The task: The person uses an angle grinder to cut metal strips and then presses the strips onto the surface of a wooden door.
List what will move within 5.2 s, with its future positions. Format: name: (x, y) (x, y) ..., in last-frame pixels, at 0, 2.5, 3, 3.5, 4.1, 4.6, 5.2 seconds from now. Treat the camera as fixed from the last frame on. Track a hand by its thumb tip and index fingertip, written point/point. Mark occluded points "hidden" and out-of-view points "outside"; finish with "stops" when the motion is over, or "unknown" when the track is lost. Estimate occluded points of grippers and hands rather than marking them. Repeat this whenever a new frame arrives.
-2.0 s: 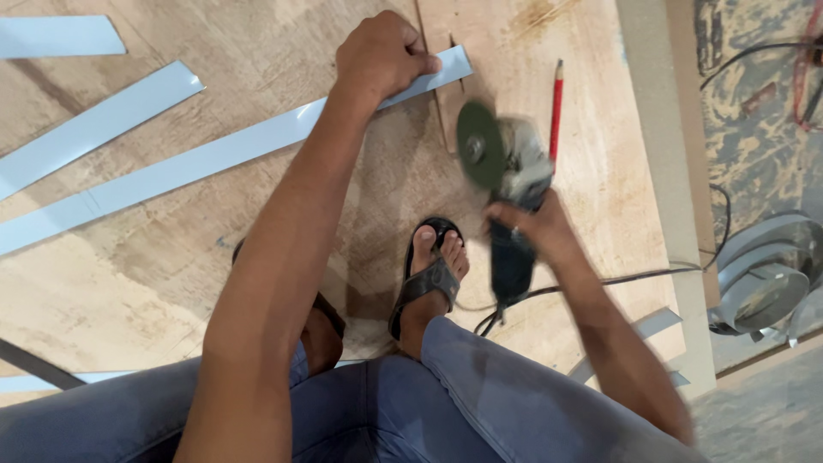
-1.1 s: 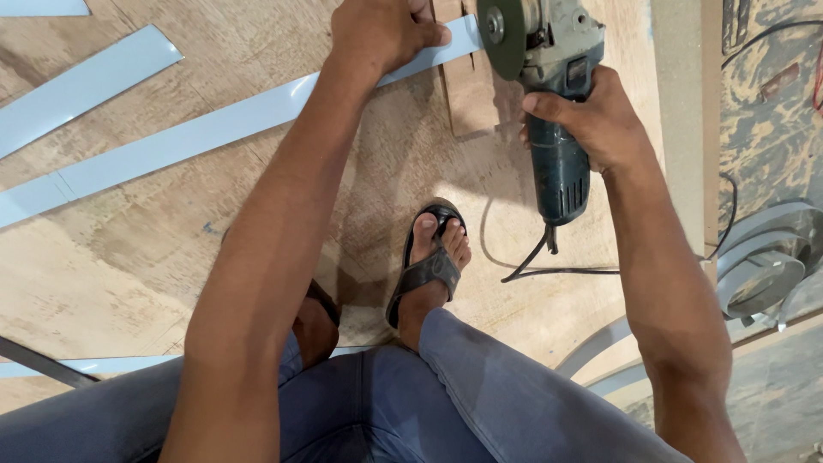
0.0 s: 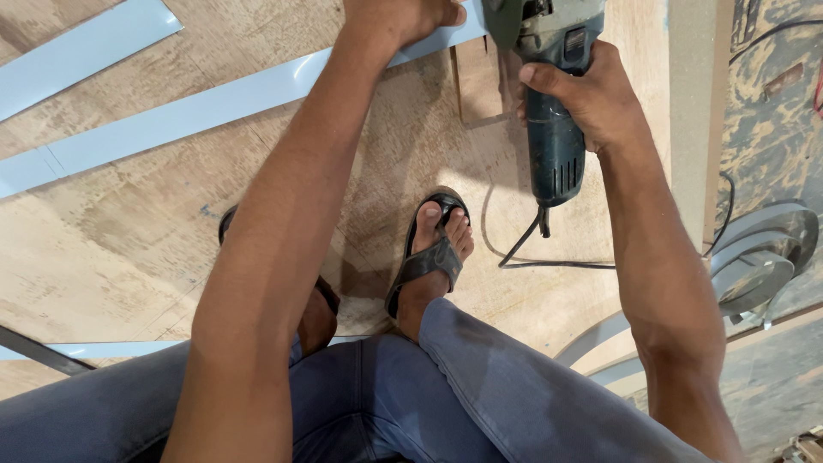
angle grinder: (553, 71) (551, 79) (631, 128) (555, 81) (558, 86) (558, 81) (558, 89)
long light-blue metal strip: (206, 108) hidden (167, 134) (178, 115) (130, 138) stops
right hand: (526, 78)/(534, 65) (526, 80)/(528, 65) (602, 132)/(611, 113) (528, 86)/(534, 71) (528, 87)/(536, 82) stops

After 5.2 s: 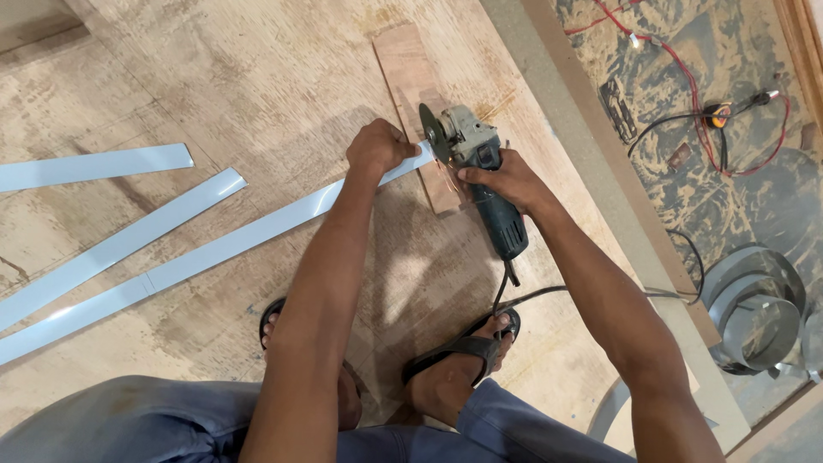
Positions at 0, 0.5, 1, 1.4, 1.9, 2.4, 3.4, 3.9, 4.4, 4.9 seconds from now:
angle grinder: (484, 175) (483, 175) (486, 171) (485, 174) (485, 174) (490, 177) (487, 181) (490, 186) (480, 175) (577, 156)
long light-blue metal strip: (212, 253) (218, 250) (227, 246) (228, 243) (234, 240) (239, 238) (240, 238) (244, 237) (233, 241) (227, 263)
left hand: (420, 153)/(402, 150) (417, 152)/(402, 151) (418, 152)/(402, 151) (418, 151)/(403, 149) (417, 151)/(404, 147) (419, 150)/(402, 145) (419, 150)/(404, 144) (418, 149)/(399, 140) (419, 148)/(405, 143) (425, 157)/(420, 148)
right hand: (461, 177)/(467, 175) (465, 178)/(468, 173) (467, 179)/(471, 173) (465, 182)/(468, 175) (468, 183)/(471, 173) (473, 187)/(476, 182) (470, 190)/(473, 182) (474, 196)/(476, 186) (463, 184)/(464, 179) (553, 171)/(564, 161)

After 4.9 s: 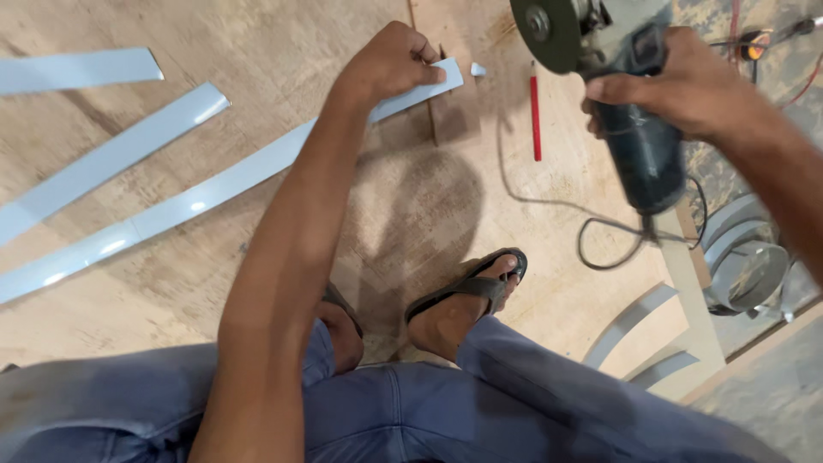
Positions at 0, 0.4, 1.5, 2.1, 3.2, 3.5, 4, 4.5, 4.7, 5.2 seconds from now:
angle grinder: (628, 75) (560, 102) (535, 137) (528, 124) (533, 93) (527, 90) (528, 105) (530, 90) (525, 89) (529, 113)
long light-blue metal strip: (212, 193) (201, 163) (227, 158) (224, 165) (237, 158) (231, 161) stops
left hand: (441, 75)/(434, 63) (432, 47)/(420, 49) (435, 55)/(429, 60) (433, 63)/(427, 71) (422, 58)/(423, 64) (423, 58)/(424, 64) (415, 42)/(416, 47) (421, 57)/(421, 60) (421, 55)/(421, 61) (415, 45)/(416, 48)
right hand: (597, 93)/(609, 83) (537, 125)/(547, 108) (518, 147)/(521, 136) (508, 137)/(516, 131) (514, 130)/(562, 88) (507, 127)/(555, 87) (510, 142)/(557, 101) (508, 126)/(562, 83) (507, 125)/(558, 79) (512, 144)/(561, 102)

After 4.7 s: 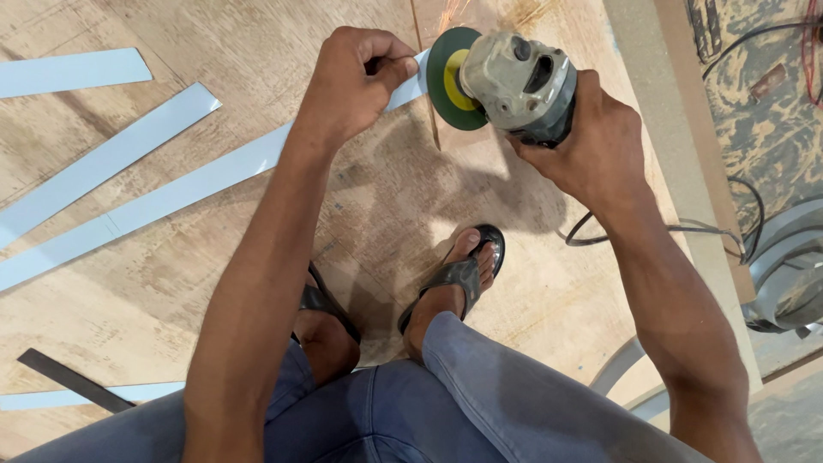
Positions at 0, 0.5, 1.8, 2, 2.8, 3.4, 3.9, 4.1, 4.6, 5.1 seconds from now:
angle grinder: (530, 98) (535, 124) (559, 110) (566, 104) (511, 146) (465, 164) (464, 162) (469, 157) (490, 143) (490, 144)
long light-blue metal strip: (206, 180) (208, 182) (194, 190) (190, 170) (196, 134) (200, 138) (204, 134) stops
left hand: (412, 61)/(413, 68) (405, 50)/(408, 53) (401, 117)/(391, 67) (375, 106)/(365, 56) (379, 76)/(376, 73) (383, 77)/(382, 69) (387, 76)/(385, 66) (388, 77)/(387, 70) (390, 88)/(389, 81) (388, 81)/(388, 73)
right hand: (510, 138)/(568, 88) (516, 158)/(572, 113) (532, 146)/(587, 115) (535, 146)/(586, 112) (497, 174)/(541, 133) (466, 195)/(495, 147) (464, 193)/(493, 142) (466, 185)/(500, 139) (479, 169)/(517, 130) (483, 175)/(519, 130)

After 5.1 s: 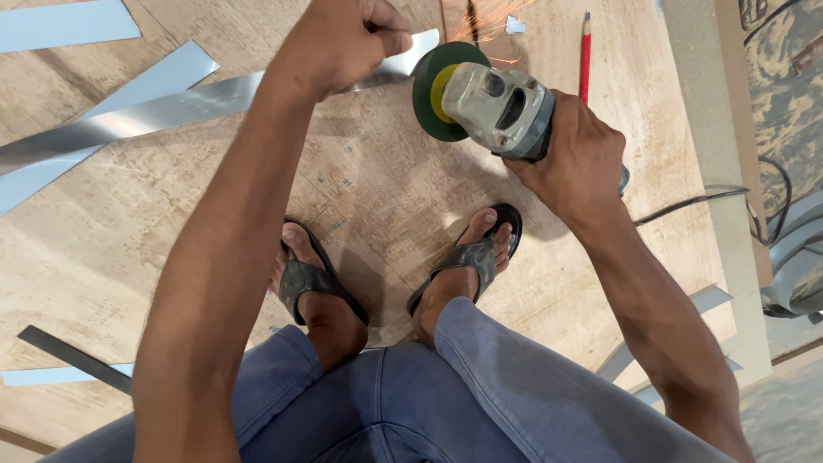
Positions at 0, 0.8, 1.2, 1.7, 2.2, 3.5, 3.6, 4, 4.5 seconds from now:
angle grinder: (514, 116) (517, 117) (525, 111) (524, 130) (539, 117) (531, 125) (538, 127) (577, 139) (591, 137)
long light-blue metal strip: (206, 100) (210, 100) (210, 104) (211, 95) (214, 98) (210, 63) (210, 60) (200, 50) (183, 51)
left hand: (403, 43)/(402, 33) (409, 41)/(408, 30) (411, 44)/(409, 34) (406, 15)/(394, 27) (413, 26)/(406, 29) unknown
right hand: (505, 151)/(549, 100) (508, 150)/(554, 98) (511, 145)/(559, 93) (508, 163)/(558, 114) (514, 159)/(573, 111) (507, 167)/(560, 120) (512, 171)/(559, 126) (545, 156)/(570, 125) (578, 141)/(573, 130)

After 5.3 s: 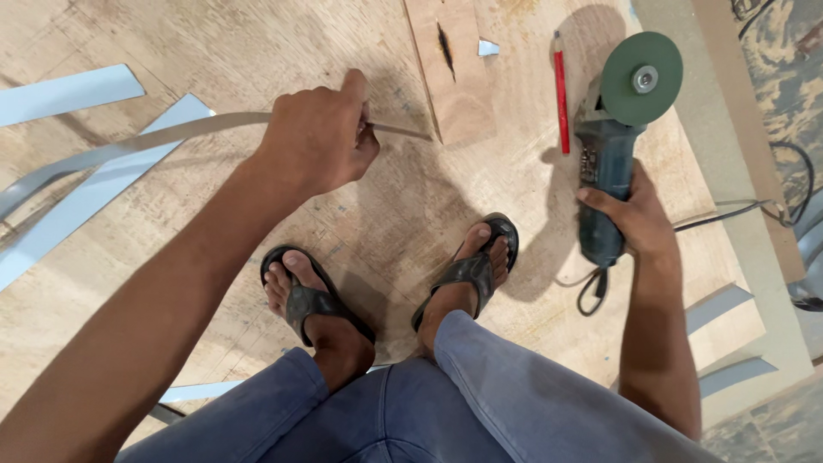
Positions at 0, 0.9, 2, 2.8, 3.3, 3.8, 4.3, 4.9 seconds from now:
long light-blue metal strip: (193, 127) (197, 250) (248, 182) (181, 196) (217, 177) (212, 153) (198, 188) (192, 198)
flat wooden block: (450, 58) (450, 58) (450, 58) (450, 58) (441, 54) (341, 88) (337, 95) (354, 95)
left hand: (368, 137)/(351, 105) (385, 142)/(372, 108) (125, 193)/(127, 142) (189, 241)/(133, 205) (192, 221)/(159, 192) (231, 172)/(196, 147) (290, 121)/(263, 97) (290, 92)/(281, 105)
right hand: (584, 193)/(601, 161) (437, 120)/(424, 106) (483, 2)/(480, 18) (436, 41)/(424, 5) (413, 121)/(452, 76) (340, 154)/(355, 111) (330, 161)/(344, 120) (332, 132)/(353, 90)

